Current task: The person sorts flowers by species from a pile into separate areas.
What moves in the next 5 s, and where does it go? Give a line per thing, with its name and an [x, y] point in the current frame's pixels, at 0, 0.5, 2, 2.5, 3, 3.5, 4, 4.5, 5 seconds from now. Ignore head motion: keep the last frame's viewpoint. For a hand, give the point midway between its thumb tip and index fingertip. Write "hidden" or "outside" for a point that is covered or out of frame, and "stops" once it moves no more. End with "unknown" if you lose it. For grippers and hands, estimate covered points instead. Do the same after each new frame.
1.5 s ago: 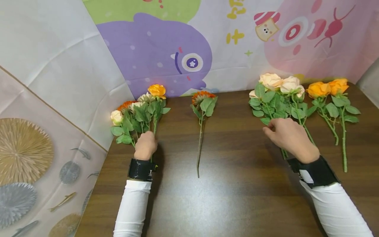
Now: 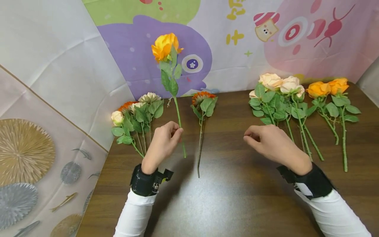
orange rose: [174, 93] [217, 92] hidden hidden [345, 110] [342, 107] stops
cream daisy: [150, 130] [150, 130] [150, 130] [150, 130] [150, 130] [150, 130] [151, 129] [155, 117] [185, 98]
left hand: [181, 130] [215, 147] [204, 138] [201, 136] [168, 123] [140, 137] [149, 142] [153, 136] [182, 130]
right hand: [240, 137] [219, 143] unknown

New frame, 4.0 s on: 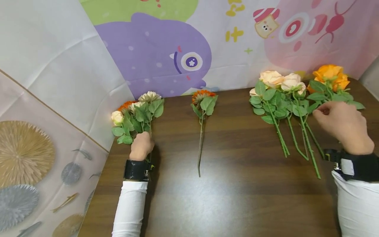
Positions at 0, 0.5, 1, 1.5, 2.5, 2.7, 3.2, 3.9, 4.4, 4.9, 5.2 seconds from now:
cream daisy: [150, 129] [154, 118] [183, 98] [229, 111] [224, 134] [223, 133] [222, 130] stops
left hand: [150, 141] [153, 136] [181, 130] [219, 154] [215, 153] [216, 154] [217, 156] [211, 153] [213, 155] [196, 141] [160, 134]
right hand: [309, 113] [298, 112] [261, 119] [220, 146] [222, 145] [221, 142] [221, 137] [216, 150] [217, 151] [219, 148] [223, 141]

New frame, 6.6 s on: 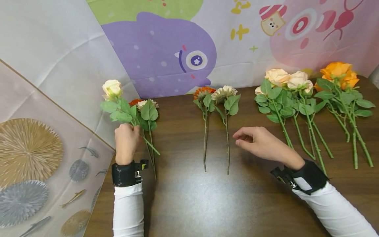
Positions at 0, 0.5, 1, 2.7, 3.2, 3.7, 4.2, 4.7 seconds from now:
peach rose: [130, 120] [182, 106] [209, 108] [301, 108] [305, 109] [309, 109] stops
left hand: [140, 131] [189, 128] [212, 136] [205, 140] [178, 128] [145, 127] [151, 144] [154, 144]
right hand: [231, 140] [218, 148] [219, 153] [295, 134] unknown

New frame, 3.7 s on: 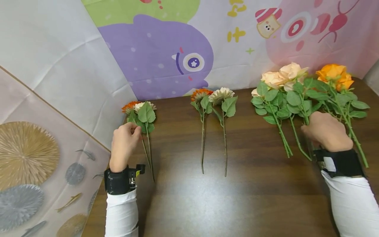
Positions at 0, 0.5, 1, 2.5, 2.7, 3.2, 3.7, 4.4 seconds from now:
cream daisy: [147, 134] [147, 134] [149, 131] [212, 123] [226, 119] [234, 120] [237, 128] [234, 124]
left hand: [143, 129] [149, 146] [151, 146] [209, 144] [207, 143] [209, 146] [211, 149] [211, 150]
right hand: [299, 134] [294, 129] [289, 128] [217, 158] [224, 151] [232, 146] [234, 152] [232, 150]

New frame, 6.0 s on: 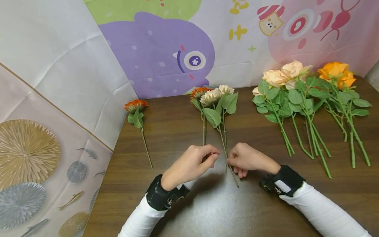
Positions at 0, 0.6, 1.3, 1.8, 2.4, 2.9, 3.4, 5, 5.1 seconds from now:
red-orange daisy: [142, 130] [142, 130] [142, 130] [141, 131] [159, 108] [202, 114] [212, 119] hidden [192, 130]
left hand: [215, 154] [213, 154] [144, 140] [147, 146] [167, 131] [207, 144] [210, 142] [214, 150] [214, 150]
right hand: [227, 163] [218, 168] [220, 161] [220, 161] [219, 160] [213, 160] [217, 163] unknown

